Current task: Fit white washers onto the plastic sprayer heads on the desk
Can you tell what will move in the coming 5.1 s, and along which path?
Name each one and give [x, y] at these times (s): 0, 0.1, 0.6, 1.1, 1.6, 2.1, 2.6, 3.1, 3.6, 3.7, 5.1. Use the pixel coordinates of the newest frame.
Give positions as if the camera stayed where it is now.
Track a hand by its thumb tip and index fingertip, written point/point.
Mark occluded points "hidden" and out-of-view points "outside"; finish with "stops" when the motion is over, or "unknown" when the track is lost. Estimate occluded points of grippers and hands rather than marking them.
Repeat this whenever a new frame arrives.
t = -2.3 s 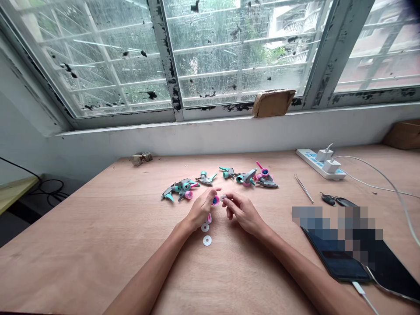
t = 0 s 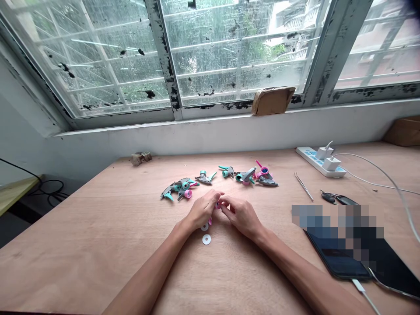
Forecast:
pink and grey sprayer head: [214, 209] [214, 209] [215, 209] [214, 209] [214, 208] [207, 199] [190, 188] [187, 189] [188, 193] stops
pink and grey sprayer head: [249, 176] [249, 176] [249, 176] [249, 176] [249, 176] [249, 176] [248, 175] [242, 179] [232, 189] [227, 193] [208, 185]
teal and grey sprayer head: [168, 192] [168, 192] [168, 192] [168, 192] [168, 192] [168, 192] [160, 191] stops
white washer: [219, 206] [218, 206] hidden hidden hidden [210, 198] hidden hidden hidden hidden hidden
white washer: hidden hidden hidden hidden hidden [207, 214] [207, 214] [207, 214] hidden hidden [224, 201]
left hand: [218, 194]/[225, 197] [219, 194]/[226, 197] [218, 194]/[225, 195] [219, 192]/[225, 195] [218, 192]/[224, 196] [208, 184]/[216, 188] [196, 181]/[190, 178] [202, 184]/[200, 176] [225, 206]/[226, 184] [224, 204]/[226, 183] [213, 189]/[211, 186]
right hand: [222, 206]/[217, 205] [222, 206]/[217, 205] [220, 206]/[216, 207] [219, 205]/[217, 207] [220, 204]/[217, 205] [242, 186]/[239, 175] [244, 189]/[239, 178] [239, 190]/[235, 181] [233, 192]/[230, 186] [227, 196]/[224, 189] [225, 200]/[222, 203]

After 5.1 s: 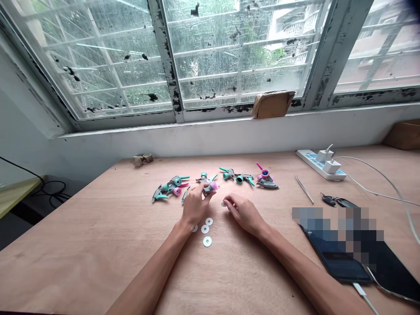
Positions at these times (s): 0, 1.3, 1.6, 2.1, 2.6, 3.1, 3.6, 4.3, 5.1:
pink and grey sprayer head: [209, 187] [216, 193] [216, 195] [218, 197] stops
white washer: [224, 203] [232, 191] [223, 196] [222, 199] [221, 201] [222, 201] [221, 200] hidden hidden
left hand: [214, 191]/[212, 188] [217, 197]/[221, 193] [219, 199]/[223, 193] [221, 201]/[225, 197] stops
right hand: [226, 202]/[223, 205] [233, 193]/[230, 190] [226, 198]/[223, 194] [224, 201]/[222, 194] [223, 200]/[225, 199] stops

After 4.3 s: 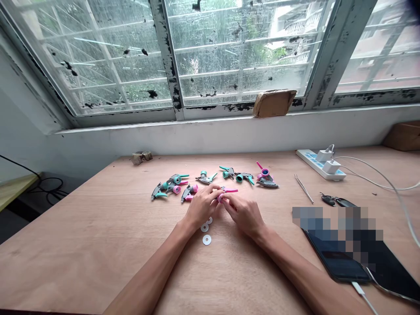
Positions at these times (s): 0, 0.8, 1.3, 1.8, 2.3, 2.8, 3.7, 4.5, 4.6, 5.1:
pink and grey sprayer head: [189, 192] [189, 192] [189, 192] [189, 192] [189, 192] [189, 192] [189, 192] [182, 188] [179, 190] [179, 190]
pink and grey sprayer head: [219, 197] [220, 197] [221, 195] [221, 197] [221, 196] [222, 196] [223, 194] [202, 190] [201, 190] [205, 189]
left hand: [220, 199]/[227, 195] [221, 200]/[226, 196] [223, 199]/[228, 195] [219, 200]/[228, 197] [220, 199]/[228, 196] [221, 198]/[227, 196] [219, 196]/[225, 194] [197, 193]/[207, 187] [194, 194]/[204, 186] [201, 191]/[206, 178]
right hand: [225, 200]/[219, 199] [225, 200]/[222, 198] [225, 199]/[223, 196] [226, 200]/[222, 199] [225, 198]/[223, 199] [227, 199]/[224, 199] [228, 197]/[224, 197] [237, 191]/[234, 189] [245, 186]/[242, 184] [264, 189]/[267, 185]

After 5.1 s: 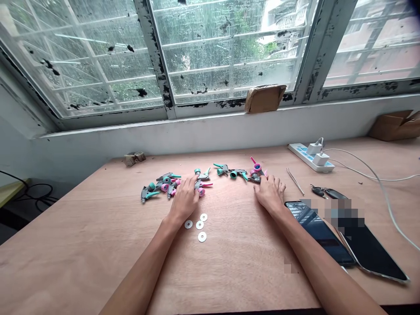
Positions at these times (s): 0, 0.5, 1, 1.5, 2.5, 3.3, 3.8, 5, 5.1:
pink and grey sprayer head: [257, 179] [253, 181] [242, 179] [212, 185] [203, 184] [213, 194] stops
white washer: [203, 217] [203, 217] [203, 217] [203, 217] [208, 213] [218, 196] [215, 192] stops
left hand: [196, 189]/[201, 176] [202, 190]/[208, 179] [219, 198]/[224, 191] [214, 193]/[213, 192] [205, 189]/[203, 185] [215, 198]/[217, 192] stops
right hand: [257, 185]/[260, 180] [254, 185]/[257, 182] [239, 184]/[240, 175] [222, 199]/[216, 183] [208, 213]/[208, 214] [219, 194]/[218, 193] stops

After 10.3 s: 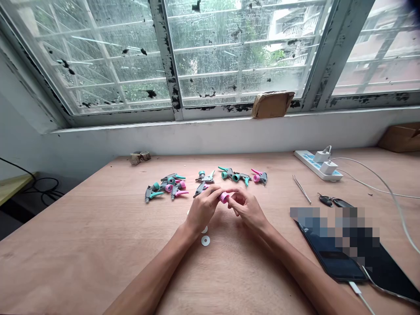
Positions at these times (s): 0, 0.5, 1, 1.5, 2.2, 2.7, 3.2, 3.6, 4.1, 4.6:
pink and grey sprayer head: [201, 188] [201, 188] [201, 188] [192, 181] stops
pink and grey sprayer head: [222, 197] [223, 198] [214, 194] [195, 192] stops
teal and grey sprayer head: [240, 178] [240, 178] [240, 178] [240, 177] [222, 189] [203, 184] [208, 187] [213, 192] [217, 195] [220, 198]
white washer: [205, 229] [205, 229] [205, 229] [205, 229] [205, 229] [205, 229] [205, 228] [210, 218] [222, 197] [221, 198]
left hand: [221, 196]/[228, 192] [222, 198]/[229, 193] [212, 196]/[217, 191] [200, 194]/[197, 181] [220, 198]/[221, 179] [206, 187]/[208, 180] [210, 190]/[211, 187] [213, 195]/[216, 191] [218, 200]/[220, 195] [223, 201]/[226, 196]
right hand: [226, 197]/[224, 194] [224, 200]/[223, 199] [235, 190]/[234, 188] [241, 190]/[244, 183] [232, 190]/[227, 190] [211, 219]/[207, 209] [205, 233]/[203, 228] [210, 219]/[210, 221] [222, 199]/[217, 192] [224, 197]/[222, 191]

